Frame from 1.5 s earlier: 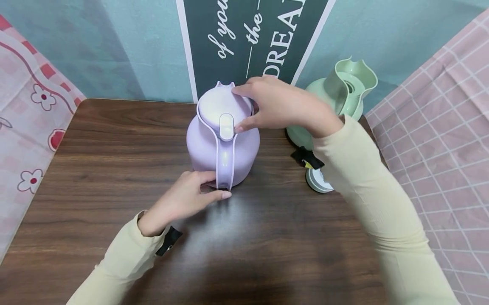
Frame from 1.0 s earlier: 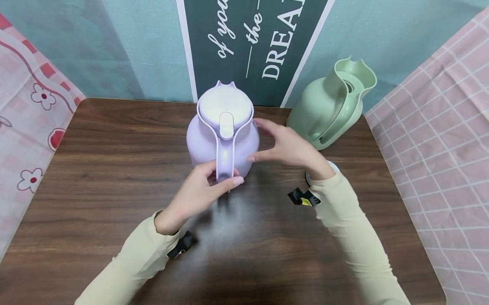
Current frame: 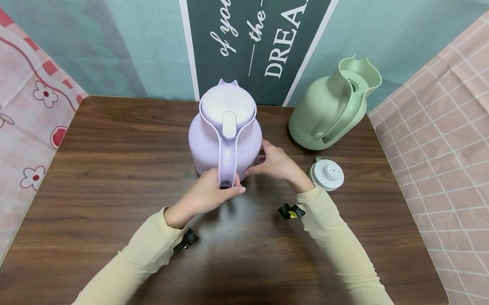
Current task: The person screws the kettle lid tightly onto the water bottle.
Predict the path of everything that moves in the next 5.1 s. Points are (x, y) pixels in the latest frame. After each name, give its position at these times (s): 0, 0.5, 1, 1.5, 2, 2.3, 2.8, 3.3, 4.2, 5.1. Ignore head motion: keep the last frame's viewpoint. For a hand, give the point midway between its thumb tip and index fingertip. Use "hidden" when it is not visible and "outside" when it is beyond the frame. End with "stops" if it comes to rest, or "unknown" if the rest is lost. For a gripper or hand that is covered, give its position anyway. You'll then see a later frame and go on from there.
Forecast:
purple thermos kettle: (226, 136) (226, 136) (227, 136) (226, 135) (216, 133) (202, 128) (185, 119) (174, 112) (163, 104) (156, 100)
left hand: (245, 192) (242, 191) (241, 191) (241, 190) (228, 186) (212, 180) (191, 166) (174, 157) (161, 146) (156, 138)
right hand: (253, 157) (252, 157) (254, 156) (254, 158) (245, 157) (235, 152) (218, 142) (207, 134) (200, 135) (195, 133)

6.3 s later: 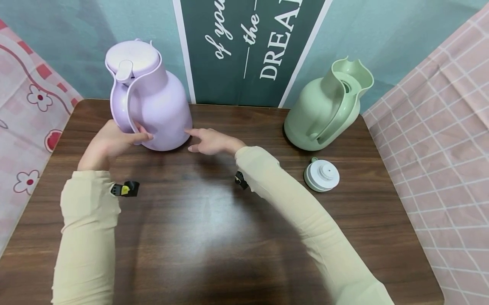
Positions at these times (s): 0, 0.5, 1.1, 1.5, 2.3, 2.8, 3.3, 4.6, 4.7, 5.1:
left hand: (149, 135) (147, 134) (152, 156) (170, 166) (207, 180) (222, 184) (232, 187) (249, 187) stops
right hand: (188, 139) (195, 147) (217, 154) (237, 157) (285, 153) (312, 146) (328, 138) (327, 130) stops

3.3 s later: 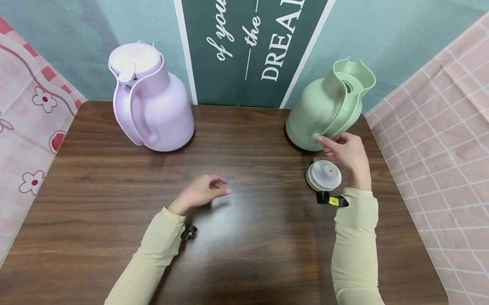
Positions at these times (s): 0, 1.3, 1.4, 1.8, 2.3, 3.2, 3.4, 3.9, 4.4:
left hand: (232, 188) (249, 189) stops

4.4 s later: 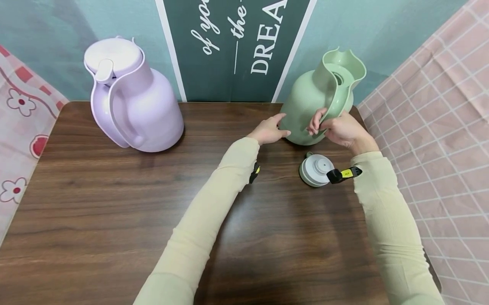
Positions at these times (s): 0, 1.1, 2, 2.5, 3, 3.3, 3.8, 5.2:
green thermos kettle: (319, 99) (317, 100) (310, 105) (303, 108) (296, 112) (291, 114) (279, 120) (251, 136)
left hand: (294, 121) (295, 119) (289, 120) (282, 122) (274, 127) (267, 130) (255, 136) (226, 156)
right hand: (324, 127) (326, 131) (316, 140) (308, 144) (301, 151) (296, 156) (287, 165) (257, 192)

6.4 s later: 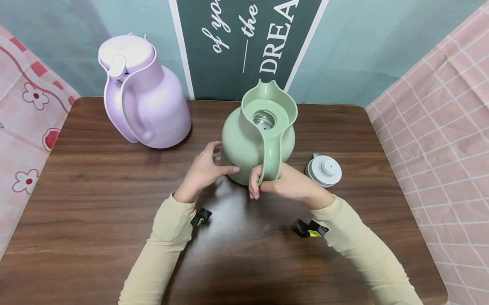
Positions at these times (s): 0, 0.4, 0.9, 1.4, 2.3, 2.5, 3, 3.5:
left hand: (233, 154) (236, 163) (265, 185) (269, 195) stops
right hand: (261, 191) (264, 188) (302, 166) (316, 159) (325, 157) (324, 159) (321, 162) (318, 165)

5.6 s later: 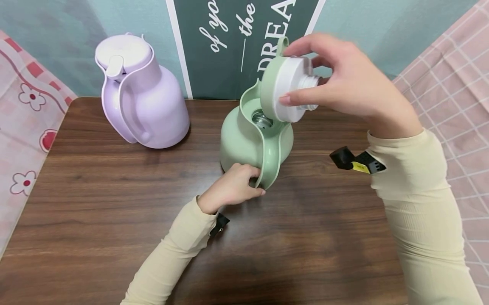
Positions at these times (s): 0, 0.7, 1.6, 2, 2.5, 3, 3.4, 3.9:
green and white kettle lid: (286, 88) (271, 96) (269, 100) (268, 99) (270, 102) stops
right hand: (289, 76) (270, 86) (268, 84) (266, 91) (277, 91) (281, 91) (289, 89) (273, 93)

